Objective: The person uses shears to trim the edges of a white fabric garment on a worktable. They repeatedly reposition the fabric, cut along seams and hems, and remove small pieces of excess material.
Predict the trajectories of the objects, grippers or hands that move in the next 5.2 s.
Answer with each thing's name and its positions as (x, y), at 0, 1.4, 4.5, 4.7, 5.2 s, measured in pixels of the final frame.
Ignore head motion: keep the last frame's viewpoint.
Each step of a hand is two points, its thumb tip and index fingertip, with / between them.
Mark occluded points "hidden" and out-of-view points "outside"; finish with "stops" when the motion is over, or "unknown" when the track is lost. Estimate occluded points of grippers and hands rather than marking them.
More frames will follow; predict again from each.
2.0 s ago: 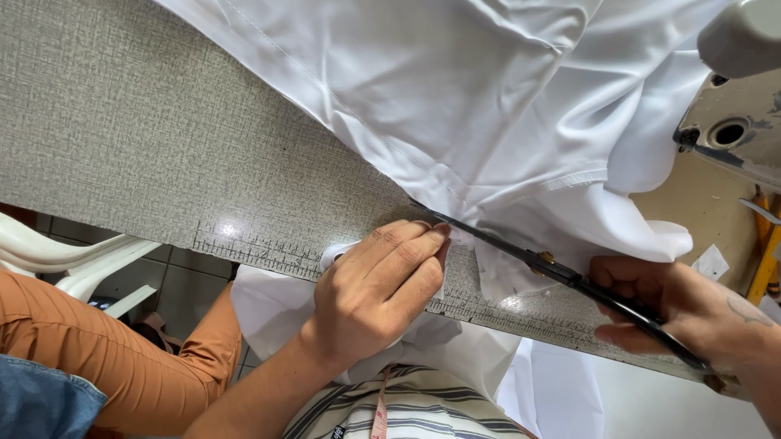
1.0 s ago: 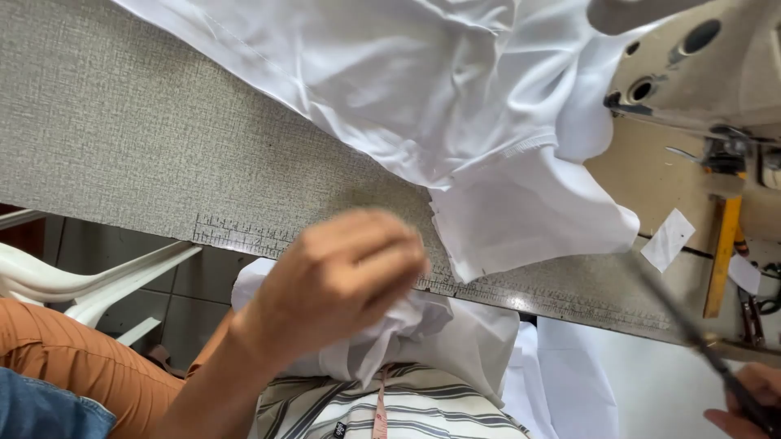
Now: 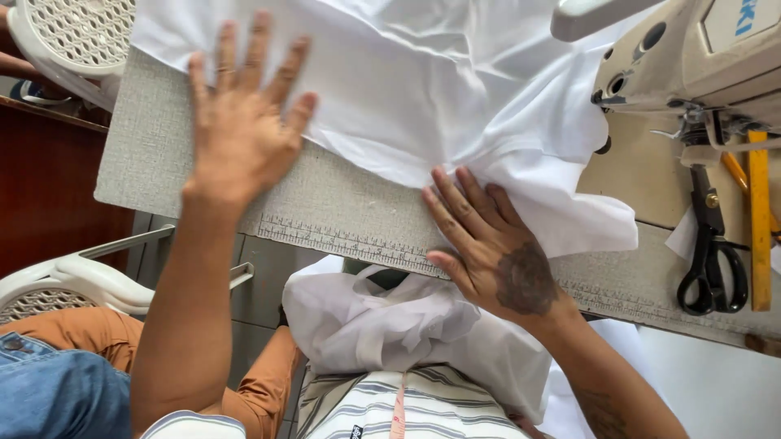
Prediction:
white fabric garment: (415, 85) (366, 179) (389, 113) (379, 132) (364, 136)
left hand: (320, 91)/(307, 28) (363, 214)/(340, 147) (403, 89)/(405, 20) (386, 101)/(378, 40) (489, 238)/(475, 157)
right hand: (427, 251)/(425, 188) outside/(506, 420) (517, 234)/(521, 271) (492, 248)/(528, 257) (481, 216)/(470, 169)

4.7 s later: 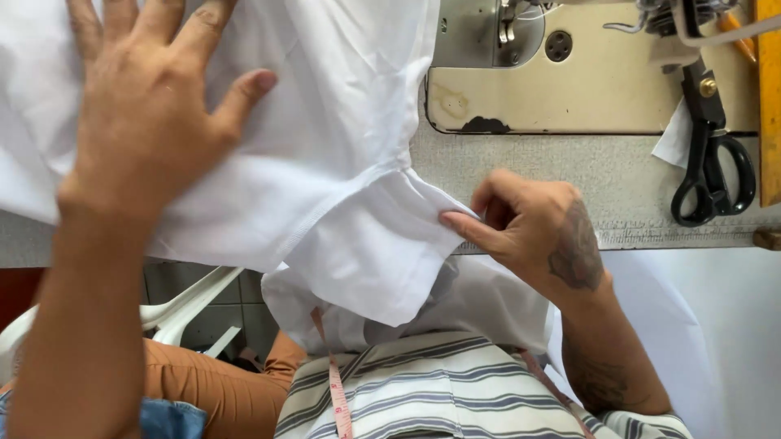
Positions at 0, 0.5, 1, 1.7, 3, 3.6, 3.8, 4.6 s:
black tailor's shears: (707, 117) (707, 117) (707, 117) (707, 117) (546, 305) (553, 308) (592, 307) (684, 140)
white fabric garment: (262, 128) (239, 142) (262, 177) (262, 177) (262, 177) (262, 177) (265, 171) (255, 180)
left hand: (268, 80)/outside (440, 211)/(400, 121) (440, 259)/(423, 222) (435, 260)/(441, 239) (430, 255)/(431, 246) (429, 211)/(418, 150) (448, 203)/(410, 109) (301, 269)/(303, 255)
right hand: (445, 223)/(488, 223) (424, 189)/(396, 140) (448, 215)/(426, 178) (648, 200)/(663, 166) (573, 375)/(577, 341) (580, 379)/(577, 346) (621, 380)/(608, 338) (500, 247)/(479, 187)

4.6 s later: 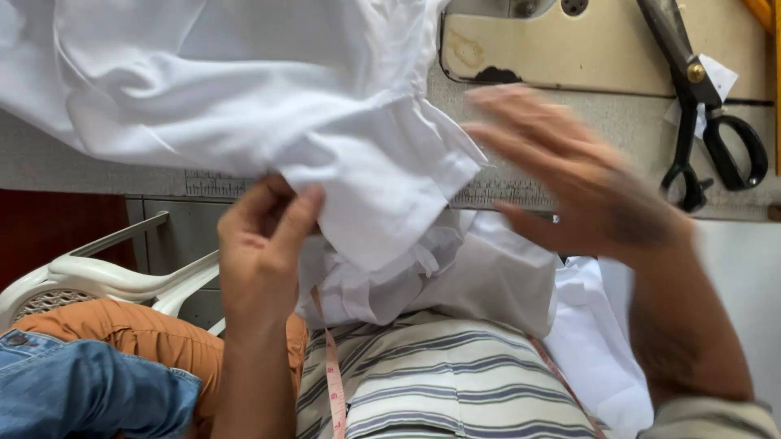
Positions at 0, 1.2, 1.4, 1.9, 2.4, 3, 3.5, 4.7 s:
black tailor's shears: (697, 95) (697, 95) (697, 95) (697, 95) (697, 95) (695, 102) (663, 259) (713, 96)
white fabric garment: (269, 98) (257, 106) (259, 97) (264, 60) (268, 81) (273, 105) (277, 109) (210, 46)
left hand: (307, 191)/(311, 182) (258, 277)/(272, 232) (306, 195)/(299, 170) (431, 16)/outside unknown
right hand: (508, 192)/(489, 122) (474, 158)/(436, 152) (493, 193)/(442, 165) (448, 163)/(418, 126) (500, 215)/(495, 162) (689, 202)/(713, 144) (718, 345)/(667, 302) (331, 156)/(326, 91)

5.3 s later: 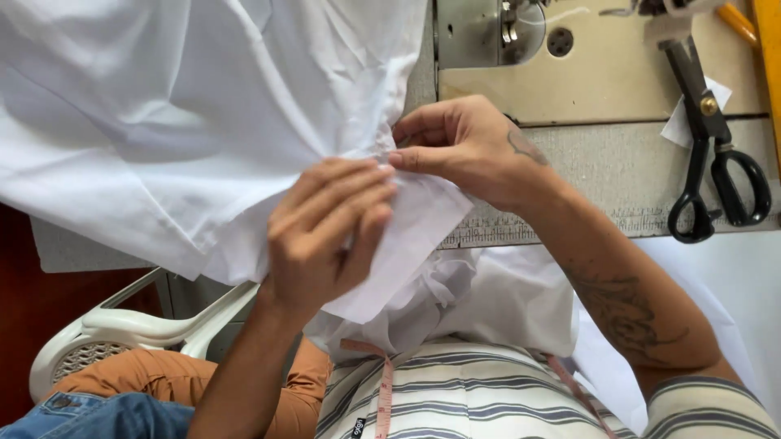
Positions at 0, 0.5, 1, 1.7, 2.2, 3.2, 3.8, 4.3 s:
black tailor's shears: (708, 126) (708, 126) (708, 126) (705, 136) (644, 288) (526, 296) (519, 287) (515, 283)
white fabric garment: (238, 128) (254, 144) (263, 151) (282, 164) stops
left hand: (398, 208)/(402, 187) (392, 194)/(400, 169) (430, 192)/(407, 182) (433, 196)/(412, 175) (445, 217)/(402, 168) (448, 219)/(400, 182) stops
right hand: (387, 157)/(386, 151) (409, 162)/(416, 148) (434, 201)/(423, 178) (702, 225)/(725, 173) (681, 359)/(667, 326) (538, 355)/(567, 354) (528, 350)/(568, 349) (522, 347)/(562, 351)

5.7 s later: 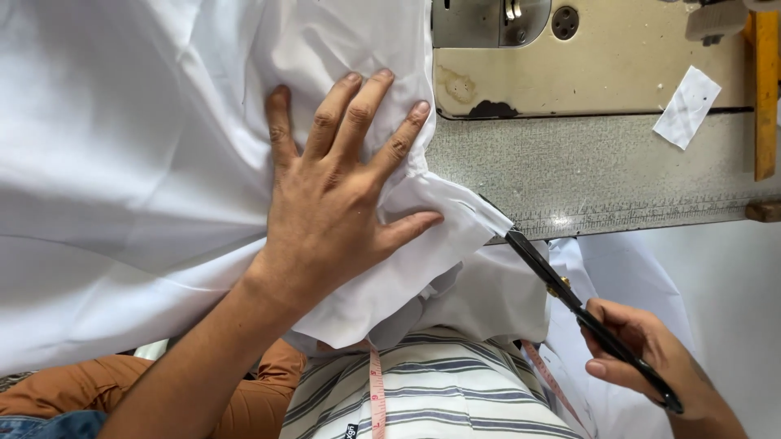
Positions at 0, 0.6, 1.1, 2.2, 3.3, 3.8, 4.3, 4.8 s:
black tailor's shears: (567, 298) (594, 314) (554, 287) (516, 289) (509, 265) (505, 266) (493, 251) (495, 257)
white fabric garment: (232, 171) (227, 157) (227, 157) (228, 131) (227, 123) (228, 114) stops
left hand: (444, 218)/(425, 104) (455, 224)/(422, 91) (462, 234)/(422, 83) (445, 212)/(432, 97) (461, 211)/(405, 101) stops
right hand: (584, 364)/(605, 352) (599, 389)/(634, 371) (563, 363)/(605, 349) (514, 349)/(552, 353) (496, 327)/(531, 317) (486, 329)/(525, 322) (485, 313)/(513, 307) (484, 323)/(514, 324)

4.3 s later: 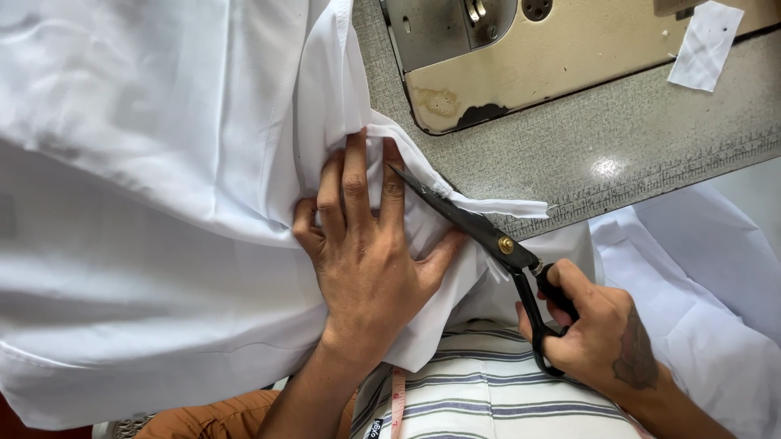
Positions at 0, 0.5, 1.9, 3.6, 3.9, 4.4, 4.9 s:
black tailor's shears: (515, 256) (518, 263) (697, 233) (710, 53) stops
white fabric garment: (229, 205) (229, 205) (236, 207) (257, 193) (264, 212) (276, 210) (271, 211)
left hand: (470, 223)/(387, 143) (469, 226)/(393, 142) (467, 239)/(402, 141) (240, 22)/(222, 4) (453, 160)/(451, 161) (502, 178)/(492, 166) (497, 199)/(496, 163)
right hand: (525, 313)/(552, 303) (526, 323)/(556, 321) (652, 304)/(678, 295) (490, 167)/(504, 155) (493, 171)/(521, 145) (622, 143)/(630, 130) (685, 145)/(716, 105)

